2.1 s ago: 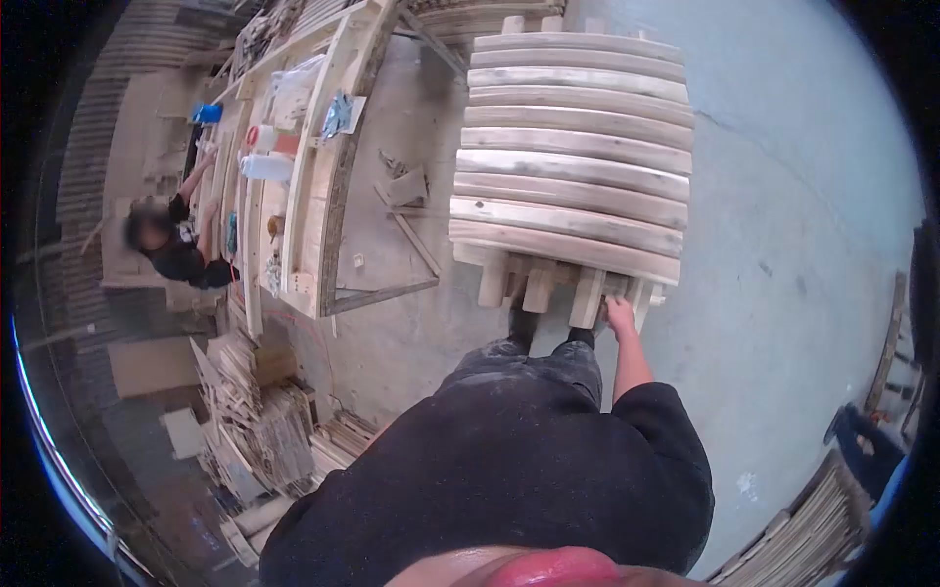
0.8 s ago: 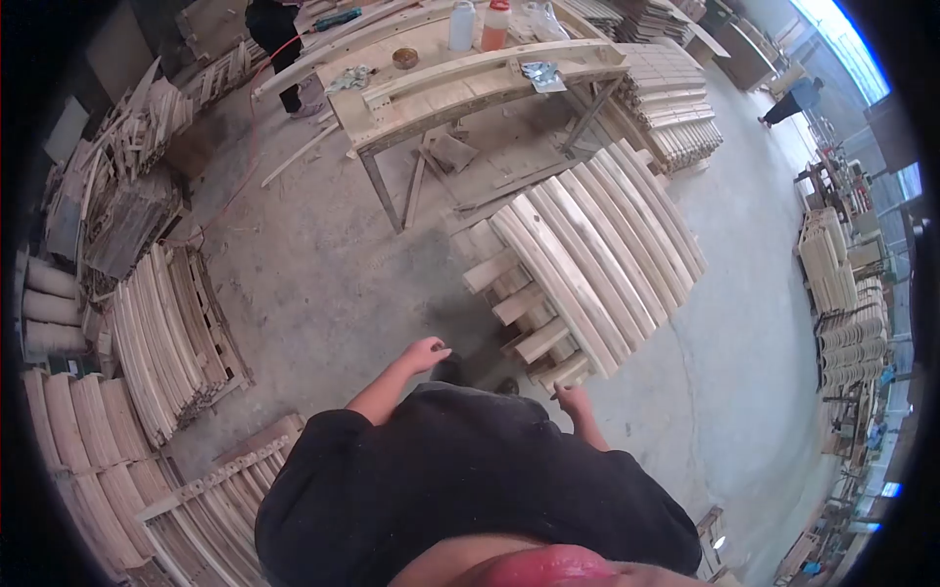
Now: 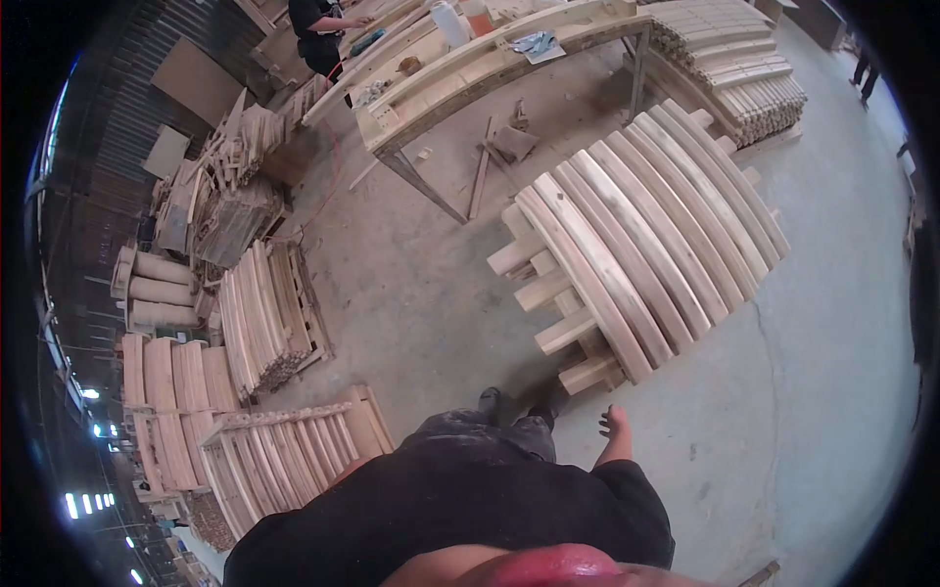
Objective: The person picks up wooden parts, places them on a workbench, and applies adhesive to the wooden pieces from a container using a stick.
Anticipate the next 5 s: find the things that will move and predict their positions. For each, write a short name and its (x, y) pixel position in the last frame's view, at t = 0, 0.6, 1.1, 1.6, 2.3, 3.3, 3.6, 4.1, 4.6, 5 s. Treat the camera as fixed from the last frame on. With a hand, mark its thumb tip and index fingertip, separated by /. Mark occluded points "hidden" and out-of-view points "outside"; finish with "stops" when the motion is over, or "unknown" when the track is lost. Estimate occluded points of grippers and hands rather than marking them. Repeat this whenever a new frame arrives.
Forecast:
left hand: (381, 463)/(377, 460) (409, 436)/(403, 429) (417, 461)/(411, 455) (430, 428)/(424, 420) (432, 425)/(426, 421) (444, 408)/(438, 405) (452, 388)/(445, 384) (439, 378)/(437, 383) (399, 337)/(400, 339) (379, 328)/(379, 332)
right hand: (610, 405)/(601, 408) (579, 392)/(580, 395) (607, 381)/(607, 381) (604, 388)/(605, 389) (603, 391)/(605, 392) (608, 393)/(610, 393) (609, 388)/(612, 388) (582, 376)/(588, 378) (512, 332)/(522, 335) (494, 331)/(506, 337)

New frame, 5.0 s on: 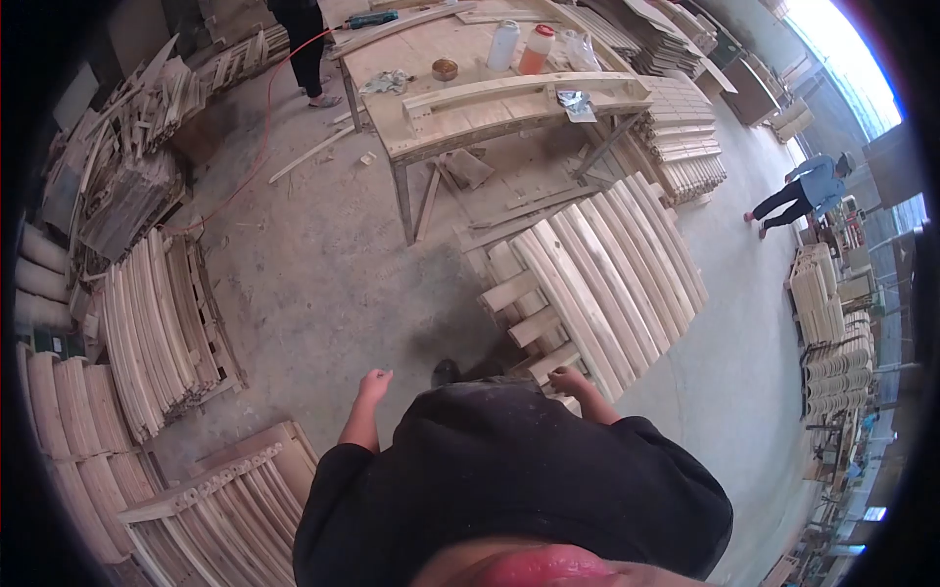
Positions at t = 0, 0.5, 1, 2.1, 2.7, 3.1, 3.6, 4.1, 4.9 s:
left hand: (393, 373)/(385, 376) (392, 400)/(389, 405) (394, 362)/(384, 362) (429, 369)/(414, 364) (518, 394)/(501, 387) (649, 421)/(637, 413) (711, 357)/(699, 353) (732, 324)/(722, 321) (752, 313)/(735, 315)
right hand: (548, 374)/(550, 377) (537, 354)/(538, 359) (529, 357)/(534, 359) (560, 395)/(562, 397) (618, 465)/(613, 468) (680, 456)/(673, 457) (716, 451)/(709, 454) (767, 345)/(763, 349) (755, 292)/(751, 294)

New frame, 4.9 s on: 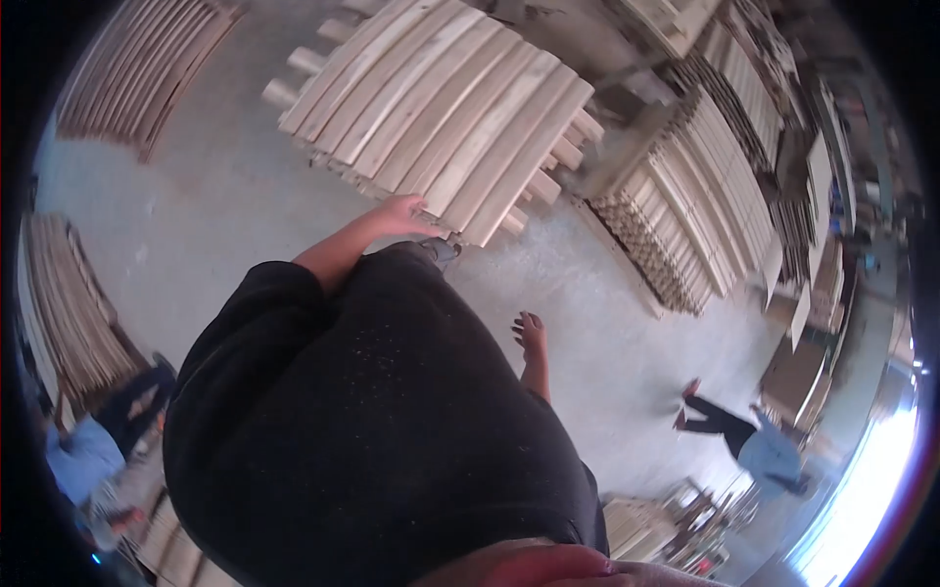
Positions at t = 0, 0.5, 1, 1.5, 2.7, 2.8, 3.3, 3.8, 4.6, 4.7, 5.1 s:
curved wooden rail with slots: (335, 62) (335, 62) (343, 68) (340, 48) (130, 95) (134, 87) outside outside outside outside outside
left hand: (434, 232)/(422, 207) (281, 200)/(270, 205) (294, 102)/(291, 117) (288, 90)/(294, 92) (85, 128)/(90, 137) (89, 114)/(93, 125) (147, 75)/(148, 85) outside unknown
right hand: (522, 314)/(520, 314) (457, 358)/(454, 360) (385, 338)/(387, 349) (338, 308)/(342, 319) (123, 109)/(114, 89) (128, 103)/(118, 88) outside unknown

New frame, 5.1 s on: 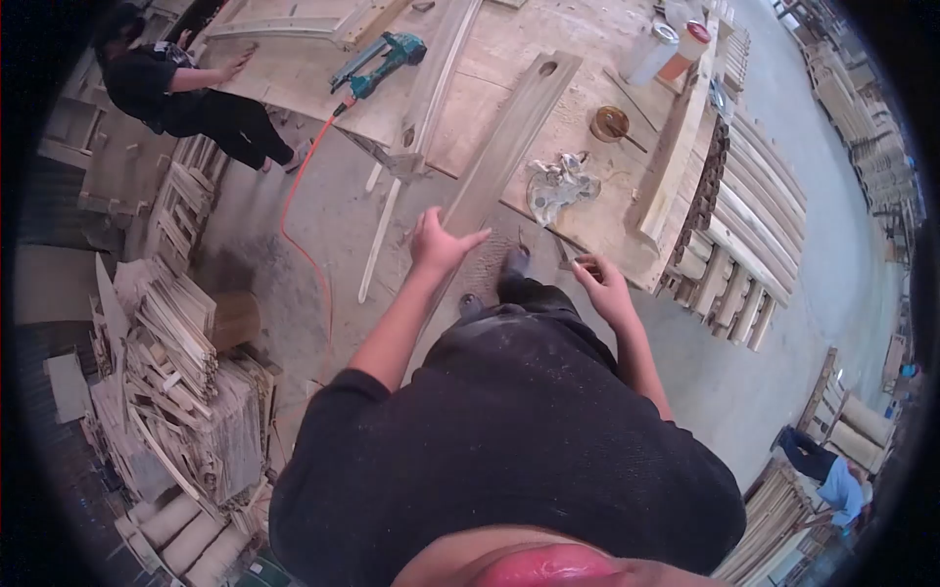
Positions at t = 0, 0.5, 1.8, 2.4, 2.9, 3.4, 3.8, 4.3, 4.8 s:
curved wooden rail with slots: (496, 164) (533, 102) (517, 120) stops
small cup of brown glue: (609, 123) (609, 123) (603, 91) (506, 61) (339, 168) (356, 173) (479, 120) (440, 144) (405, 170)
thin glue stick: (629, 138) (629, 137) (625, 107) (548, 94) (409, 158) (413, 168) (537, 110) (496, 138) (450, 166)
left hand: (485, 235)/(438, 210) (544, 131)/(503, 99) (596, 100)/(618, 59) (500, 80)/(501, 30) (347, 189)/(289, 160) (371, 198)/(296, 174) (515, 150)/(434, 108) (462, 162)/(399, 132) (416, 190)/(363, 158)
right hand: (573, 268)/(577, 262) (635, 133)/(647, 131) (649, 109)/(645, 100) (567, 84)/(565, 80) (400, 167)/(404, 163) (428, 161)/(423, 180) (578, 104)/(574, 137) (510, 129)/(524, 158) (450, 151)/(464, 172)

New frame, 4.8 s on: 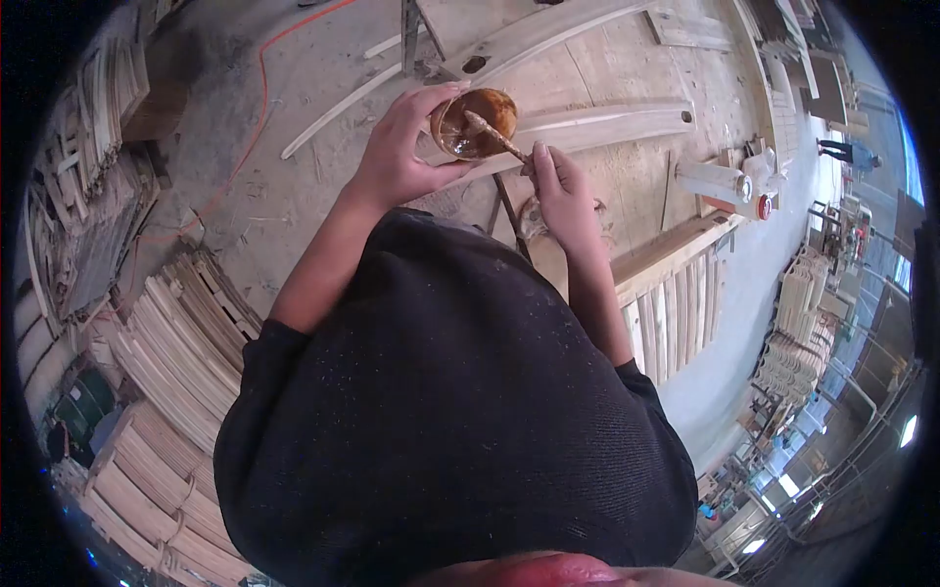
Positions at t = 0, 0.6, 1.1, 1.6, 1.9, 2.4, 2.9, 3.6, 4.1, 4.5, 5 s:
small cup of brown glue: (474, 123) (471, 139) (423, 158) (426, 175) (427, 174) (427, 176) (423, 173) (424, 172) (430, 175) (436, 176) (443, 178)
thin glue stick: (505, 142) (503, 161) (520, 158) (504, 148) (498, 144) (511, 146) (497, 152) (505, 149) (512, 140) (513, 136) (505, 155)
left hand: (472, 158)/(456, 86) (474, 175)/(451, 103) (434, 188)/(403, 132) (430, 206)/(410, 145) (429, 205)/(414, 144) (428, 205)/(420, 148) (423, 203)/(419, 138) (421, 199)/(422, 137) (426, 205)/(426, 142) (433, 203)/(428, 142) (445, 204)/(431, 143)
right hand: (535, 149)/(525, 174) (530, 163)/(517, 195) (537, 168)/(540, 181) (510, 142)/(529, 147) (502, 145)/(525, 155) (513, 146)/(530, 158) (501, 151)/(520, 168) (512, 140)/(531, 156) (511, 148)/(525, 164) (513, 142)/(529, 156) (514, 156)/(525, 171)

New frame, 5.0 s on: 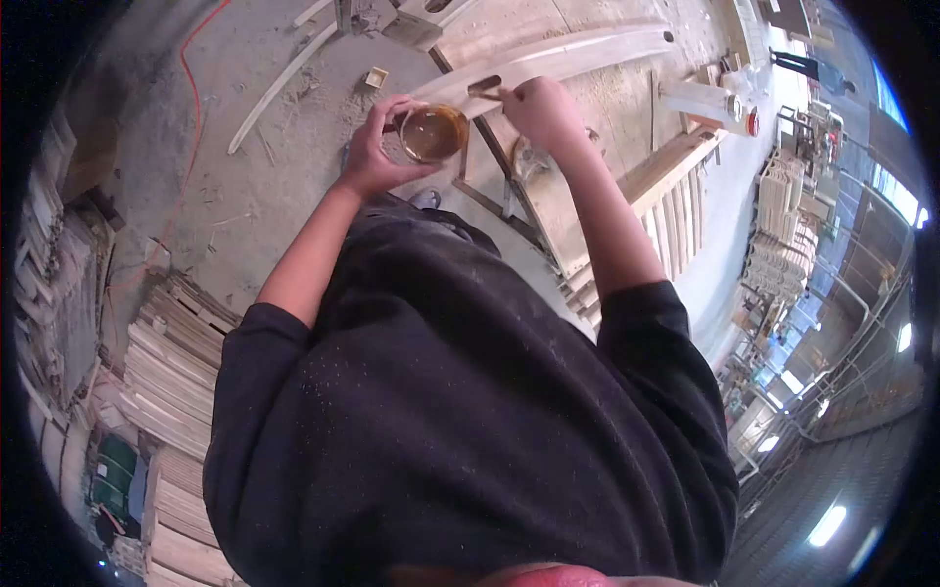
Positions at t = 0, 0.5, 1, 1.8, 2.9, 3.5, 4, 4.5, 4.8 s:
small cup of brown glue: (430, 134) (542, 180) (672, 187) (744, 84) (682, 38) (669, 31) (669, 42) stops
thin glue stick: (493, 95) (578, 193) (665, 209) (737, 102) (707, 65) (675, 51) (681, 38) stops
left hand: (438, 162)/(410, 96) (536, 203)/(540, 155) (644, 191)/(691, 177) (725, 98)/(757, 63) (678, 57)/(680, 15) (667, 50)/(667, 9) (669, 61)/(668, 23) stops
right hand: (505, 96)/(517, 111) (603, 199)/(591, 213) (678, 214)/(673, 215) (745, 122)/(729, 127) (712, 80)/(702, 82) (686, 58)/(671, 67) (686, 36)/(690, 46) stops

